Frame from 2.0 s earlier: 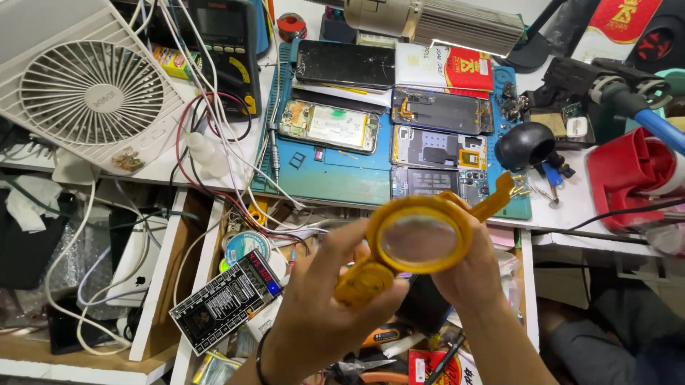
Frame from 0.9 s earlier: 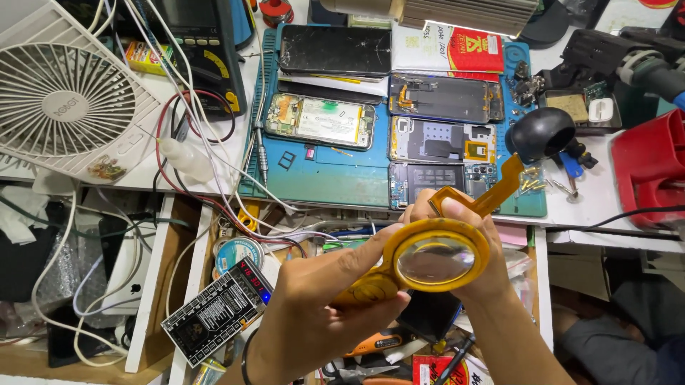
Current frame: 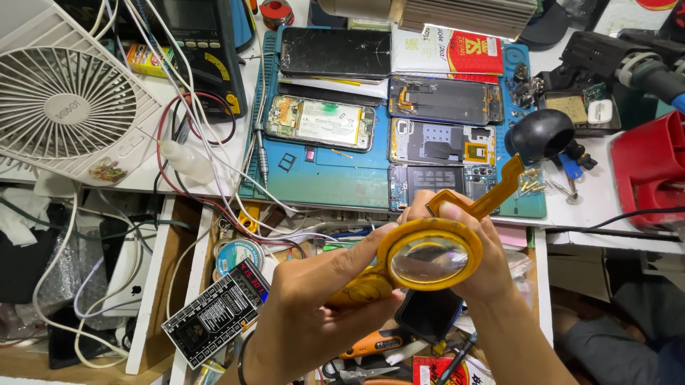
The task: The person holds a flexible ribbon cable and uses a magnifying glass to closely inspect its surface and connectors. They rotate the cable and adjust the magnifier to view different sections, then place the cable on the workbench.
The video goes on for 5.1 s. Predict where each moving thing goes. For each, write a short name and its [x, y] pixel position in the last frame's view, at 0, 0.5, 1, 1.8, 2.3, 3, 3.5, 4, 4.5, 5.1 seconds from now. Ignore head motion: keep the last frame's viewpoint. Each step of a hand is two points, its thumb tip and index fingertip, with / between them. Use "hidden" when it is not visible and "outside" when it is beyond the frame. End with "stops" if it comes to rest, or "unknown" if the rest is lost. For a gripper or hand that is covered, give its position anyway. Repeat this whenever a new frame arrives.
yellow magnifying glass: [413, 263] [413, 270] [406, 257] [412, 264] [412, 264] [409, 262] [409, 264] [408, 262] [407, 262] [342, 210]
orange flexible ribbon cable: [485, 203] [487, 203] [482, 205] [485, 203] [484, 202] [485, 202] [482, 201] [486, 201] [487, 202] [460, 249]
left hand: [397, 299]/[385, 232] [396, 307]/[386, 238] [394, 296]/[380, 228] [395, 302]/[384, 236] [395, 301]/[384, 236] [394, 301]/[382, 234] [393, 301]/[384, 236] [394, 300]/[383, 234] [393, 302]/[381, 234] [381, 249]/[363, 236]
right hand: [446, 204]/[415, 230] [450, 203]/[426, 236] [457, 217]/[415, 223] [445, 205]/[417, 233] [442, 204]/[417, 232] [441, 206]/[415, 230] [442, 204]/[418, 234] [440, 205]/[416, 230] [443, 205]/[415, 228] [416, 232]/[396, 258]

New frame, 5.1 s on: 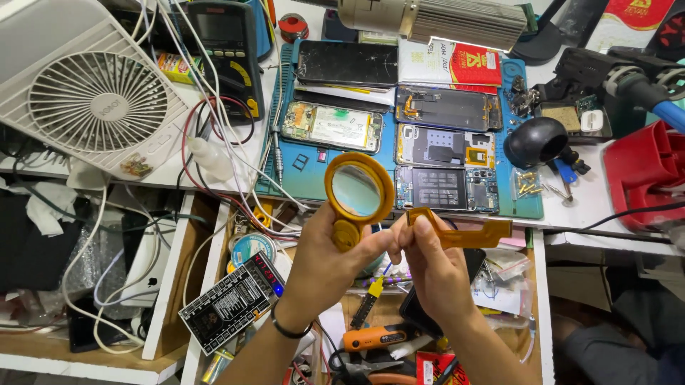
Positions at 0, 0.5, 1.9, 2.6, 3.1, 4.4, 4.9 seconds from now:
yellow magnifying glass: [355, 200] [357, 202] [374, 220] [404, 220] [417, 249] stops
orange flexible ribbon cable: [462, 237] [446, 260] [407, 307] [429, 259] [440, 272] [443, 282] [442, 280]
left hand: [390, 235]/[374, 224] [397, 238]/[383, 227] [392, 260]/[384, 222] [384, 262]/[379, 206] [393, 281]/[394, 227] [395, 292]/[393, 232] [393, 292]/[390, 232]
right hand: [422, 223]/[404, 246] [409, 244]/[388, 257] [405, 272]/[414, 300] [434, 207]/[408, 231] [434, 201]/[428, 233] [430, 217]/[434, 244] [426, 219]/[431, 243]

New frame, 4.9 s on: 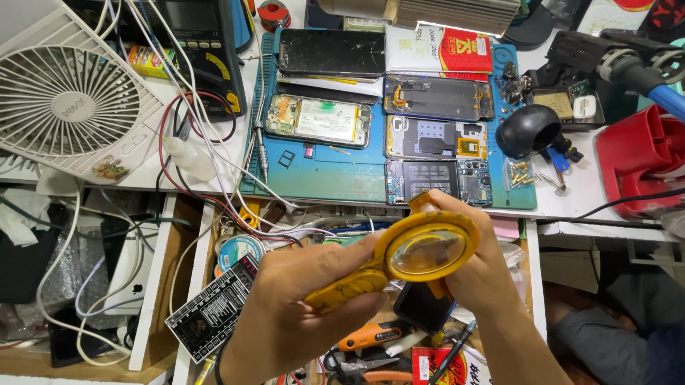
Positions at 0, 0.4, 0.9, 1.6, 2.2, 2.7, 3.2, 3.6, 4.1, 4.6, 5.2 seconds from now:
yellow magnifying glass: [408, 257] hidden [332, 202] [382, 258] [400, 253] [396, 257] [393, 264] [393, 268] [385, 270] [375, 274] [373, 280]
orange flexible ribbon cable: [437, 284] [406, 275] [393, 292] [484, 260] [497, 267] [498, 263] [501, 258] [501, 260] [498, 261] stops
left hand: [384, 300]/[379, 238] [380, 279]/[366, 243] [353, 235]/[344, 223] [386, 281]/[388, 229] [389, 286]/[384, 235] [387, 289]/[383, 238] [385, 290]/[381, 240] [384, 291]/[381, 242] [382, 291]/[379, 242] [382, 281]/[377, 231] [379, 283]/[376, 233]
right hand: [418, 220]/[424, 245] [402, 239]/[391, 258] [488, 237]/[389, 276] [438, 233]/[455, 240] [441, 228]/[446, 248] [438, 235]/[450, 249] [452, 238]/[444, 240] [449, 234]/[450, 224] [443, 232]/[440, 232] [447, 233]/[446, 240] [452, 227]/[445, 249]

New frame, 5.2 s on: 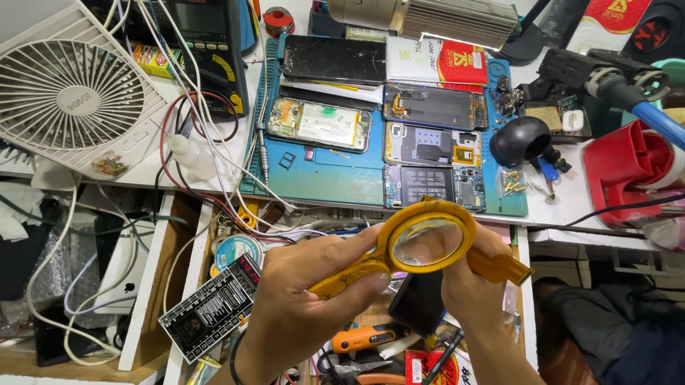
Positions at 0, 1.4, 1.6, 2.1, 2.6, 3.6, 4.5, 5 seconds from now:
yellow magnifying glass: [408, 248] outside outside outside outside outside outside outside
orange flexible ribbon cable: [490, 266] [491, 243] [493, 248] [405, 285] [398, 290] [425, 298] [470, 280] [419, 306]
left hand: [381, 280]/[379, 231] outside [408, 367]/[408, 355] [380, 258]/[381, 258] [394, 286]/[396, 279] [377, 273]/[388, 254] outside/[382, 364] [415, 281]/[406, 278]
right hand: [449, 229]/[442, 251] [474, 215]/[452, 231] [472, 225]/[448, 240] [413, 280]/[395, 296] [395, 304]/[381, 294] [434, 275]/[428, 272] [488, 255]/[483, 253] [410, 283]/[412, 284]

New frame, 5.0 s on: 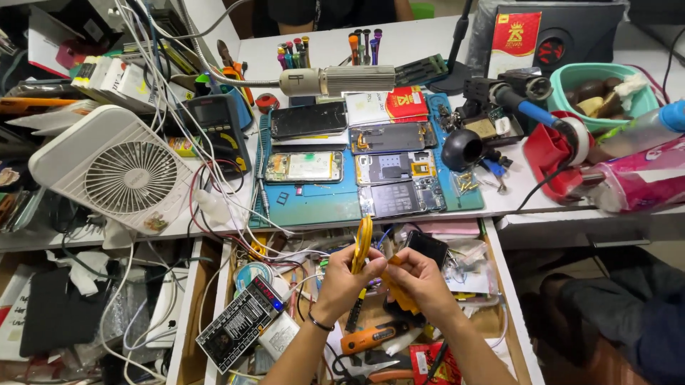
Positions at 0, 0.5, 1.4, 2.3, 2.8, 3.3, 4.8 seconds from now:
yellow magnifying glass: [362, 246] [326, 198] [287, 113] [283, 125] [284, 127] [277, 125] [277, 124]
orange flexible ribbon cable: [397, 287] [375, 232] [363, 179] [363, 186] stops
left hand: [384, 261]/[381, 264] [376, 218]/[373, 218] [331, 172]/[326, 141] [332, 183]/[329, 149] [333, 184]/[328, 148] [333, 186]/[328, 149] [338, 195]/[325, 153]
right hand: [386, 269]/[389, 270] [375, 236]/[370, 223] [352, 165]/[352, 142] [348, 165]/[350, 145] [347, 163]/[349, 146] [344, 166]/[347, 153] [349, 170]/[348, 151]

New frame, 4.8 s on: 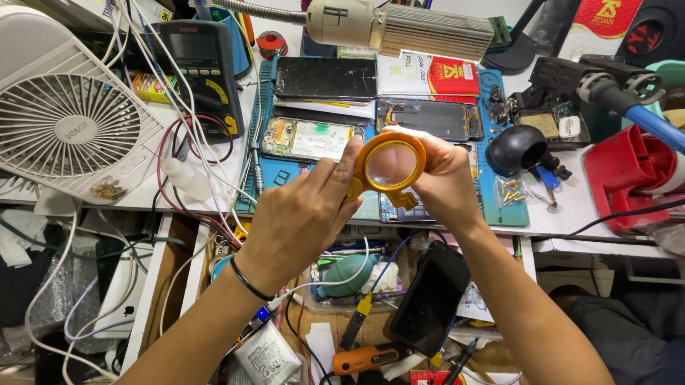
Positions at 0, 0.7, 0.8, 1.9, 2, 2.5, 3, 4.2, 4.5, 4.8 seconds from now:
right hand: [382, 165]/[383, 137] [382, 164]/[385, 134] [381, 166]/[385, 135] [381, 165]/[390, 135] [382, 165]/[391, 133] [388, 161]/[397, 124] [385, 162]/[395, 131] stops

